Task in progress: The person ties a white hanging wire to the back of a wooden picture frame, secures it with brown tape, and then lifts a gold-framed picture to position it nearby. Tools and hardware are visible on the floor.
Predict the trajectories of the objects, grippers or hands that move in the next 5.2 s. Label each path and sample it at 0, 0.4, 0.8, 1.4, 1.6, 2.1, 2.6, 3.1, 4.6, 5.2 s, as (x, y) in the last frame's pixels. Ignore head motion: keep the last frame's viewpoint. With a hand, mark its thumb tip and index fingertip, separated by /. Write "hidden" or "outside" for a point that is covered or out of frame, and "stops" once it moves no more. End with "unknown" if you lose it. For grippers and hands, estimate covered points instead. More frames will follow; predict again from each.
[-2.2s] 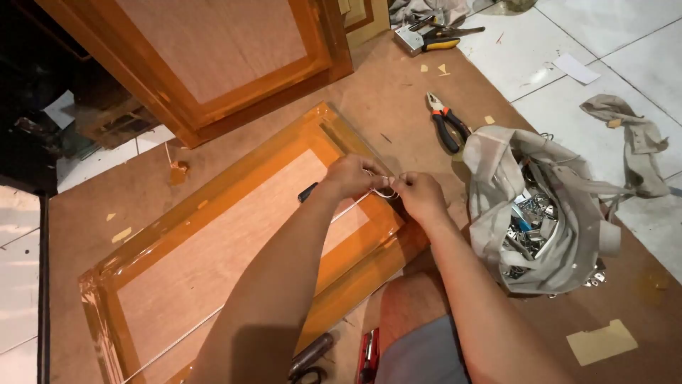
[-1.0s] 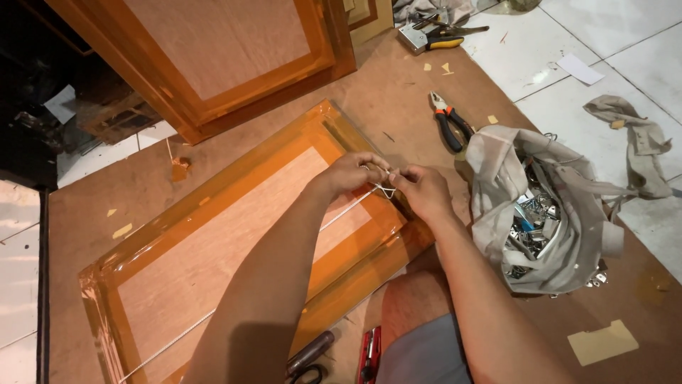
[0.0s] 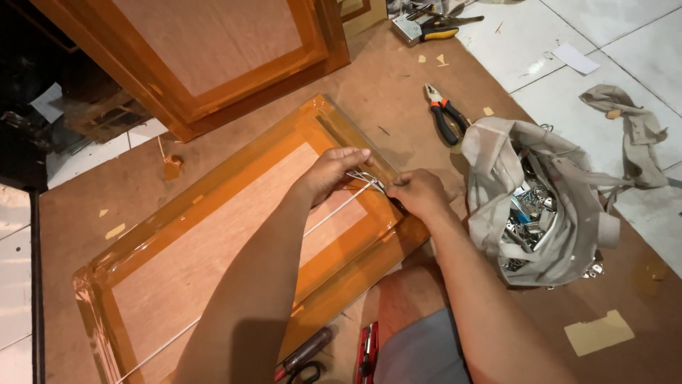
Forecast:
white hanging cord: (330, 214) (332, 216) (333, 214) (366, 190) (375, 185) (245, 285) (350, 202) (341, 210) stops
left hand: (372, 149)/(374, 161) (375, 151)/(375, 161) (377, 150)/(378, 159) (370, 173)/(368, 163) (373, 170)/(370, 160) (375, 172)/(372, 165) (394, 172)/(380, 159) (371, 167)/(361, 173) (374, 188)/(368, 184) (374, 185)/(382, 182)
right hand: (385, 191)/(389, 189) (385, 191)/(390, 189) (384, 185)/(386, 180) (381, 185)/(385, 179) (378, 185)/(386, 179) (380, 187)/(391, 183) (377, 181)/(381, 173) (388, 177)/(388, 169) (391, 178)/(390, 177) (398, 163)/(399, 153)

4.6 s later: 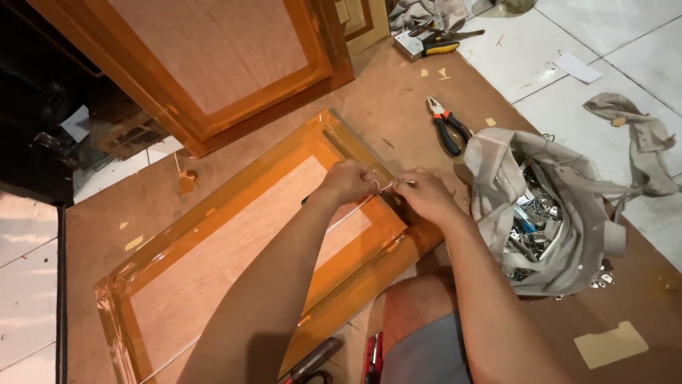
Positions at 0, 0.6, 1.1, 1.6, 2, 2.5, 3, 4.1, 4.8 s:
white hanging cord: (346, 215) (348, 216) (394, 171) (395, 168) (387, 172) (384, 196) (381, 183) (362, 199) (362, 199)
left hand: (377, 193)/(372, 189) (377, 191)/(384, 187) (378, 180)/(369, 190) (380, 175)/(368, 188) (379, 187)/(377, 191) (373, 185)/(371, 189) (372, 189)/(372, 191) (365, 177)/(356, 169) (368, 176)/(367, 166)
right hand: (392, 183)/(392, 182) (399, 169)/(400, 159) (401, 184)/(394, 160) (401, 175)/(400, 156) (393, 170)/(396, 161) (397, 193)/(399, 186) (390, 191)/(399, 186) (384, 194)/(387, 187) (389, 188)/(387, 182)

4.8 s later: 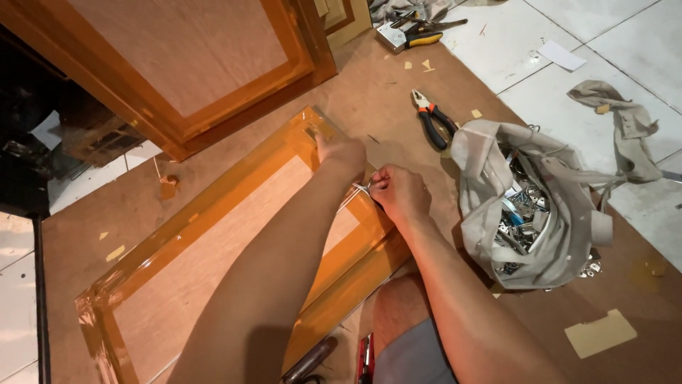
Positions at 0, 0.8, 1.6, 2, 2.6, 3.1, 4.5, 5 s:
white hanging cord: (350, 198) (353, 199) (338, 210) (363, 193) (348, 203) (352, 200) (344, 209) (341, 211)
left hand: (354, 175)/(354, 164) (360, 188)/(362, 172) (353, 172)/(353, 179) (368, 174)/(362, 156) (364, 184)/(357, 165) (363, 162)/(363, 152) (365, 183)/(367, 166) (361, 185)/(365, 169)
right hand: (376, 187)/(373, 180) (375, 193)/(375, 179) (374, 192)/(379, 188) (373, 195)/(378, 189) (372, 191)/(379, 187) stops

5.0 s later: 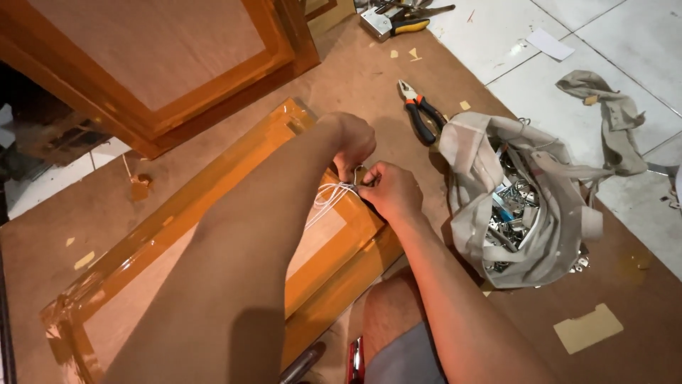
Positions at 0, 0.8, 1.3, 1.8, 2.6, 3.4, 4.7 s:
white hanging cord: (324, 208) (314, 219) (319, 217) (241, 289) (233, 295) (273, 307) (271, 349)
left hand: (344, 181)/(347, 164) (347, 157)/(335, 152) (339, 189)/(336, 186) (352, 162)/(357, 160) (341, 169)/(341, 165) (263, 303)/(266, 299) (277, 345)/(277, 342)
right hand: (358, 190)/(368, 184) (355, 177)/(359, 172) (368, 168)/(369, 168) (366, 167)/(381, 161) (340, 184)/(338, 176) (325, 200)/(320, 197) (327, 261)/(319, 256)

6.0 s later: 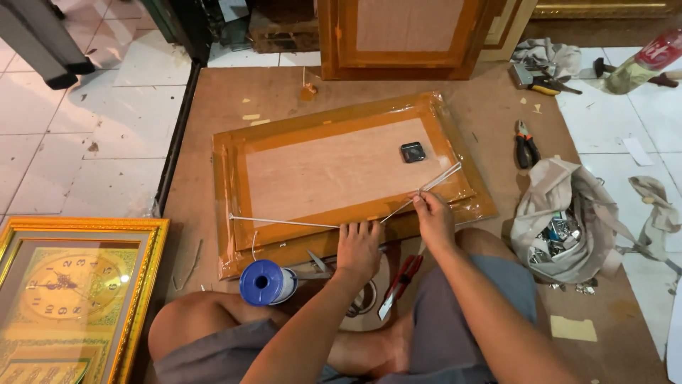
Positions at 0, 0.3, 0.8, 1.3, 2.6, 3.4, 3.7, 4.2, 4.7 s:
white hanging cord: (337, 226) (338, 229) (358, 203) (366, 187) (387, 183) (372, 191) (336, 226) (300, 196) (300, 196)
brown tape roll: (363, 297) (363, 297) (363, 297) (363, 297) (363, 297) (363, 297) (363, 297) (350, 294) (375, 286)
black-handled scissors: (323, 272) (323, 272) (323, 272) (323, 272) (323, 272) (323, 272) (323, 272) (336, 285) (337, 297)
left hand: (380, 254)/(375, 224) (378, 253)/(376, 232) (427, 181)/(419, 191) (425, 184)/(414, 182) (429, 181)/(423, 192) (396, 227)/(392, 210) (377, 252)/(362, 221) (329, 266)/(329, 254) (327, 274)/(328, 260)
right hand: (416, 195)/(410, 193) (419, 195)/(415, 191) (434, 191)/(434, 185) (439, 190)/(433, 192) (536, 145)/(530, 139) (415, 184)/(413, 186) (382, 214)/(380, 212) (340, 265)/(337, 257) (368, 277)/(367, 266)

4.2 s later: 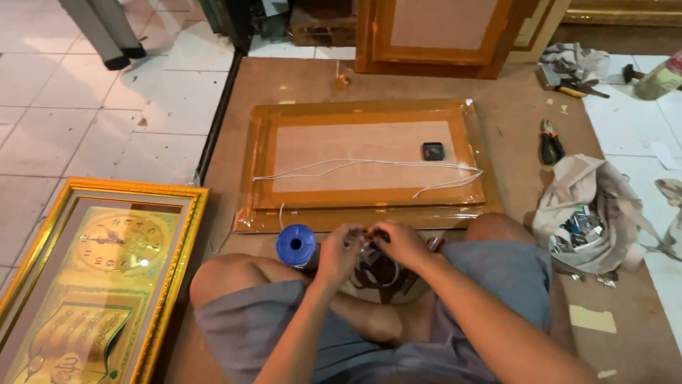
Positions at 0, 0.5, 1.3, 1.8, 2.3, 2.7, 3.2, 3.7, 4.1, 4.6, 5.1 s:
brown tape roll: (378, 269) (401, 264) (371, 235) (389, 225) (396, 195) (361, 174) (342, 184) (338, 187) (335, 185) stops
left hand: (362, 239)/(361, 228) (362, 243)/(362, 231) (351, 228)/(363, 225) (365, 242)/(370, 235) (371, 218)/(363, 208) (369, 182)/(363, 173) (358, 198)/(348, 187) (352, 203)/(344, 191) (348, 199)/(340, 187) stops
right hand: (372, 238)/(369, 232) (397, 252)/(396, 244) (374, 224)/(363, 212) (390, 224)/(384, 217) (405, 190)/(402, 191) (385, 168)/(381, 147) (360, 194)/(350, 154) (358, 182)/(346, 157) (355, 183)/(344, 158) (355, 191)/(343, 159) (355, 189)/(348, 151)

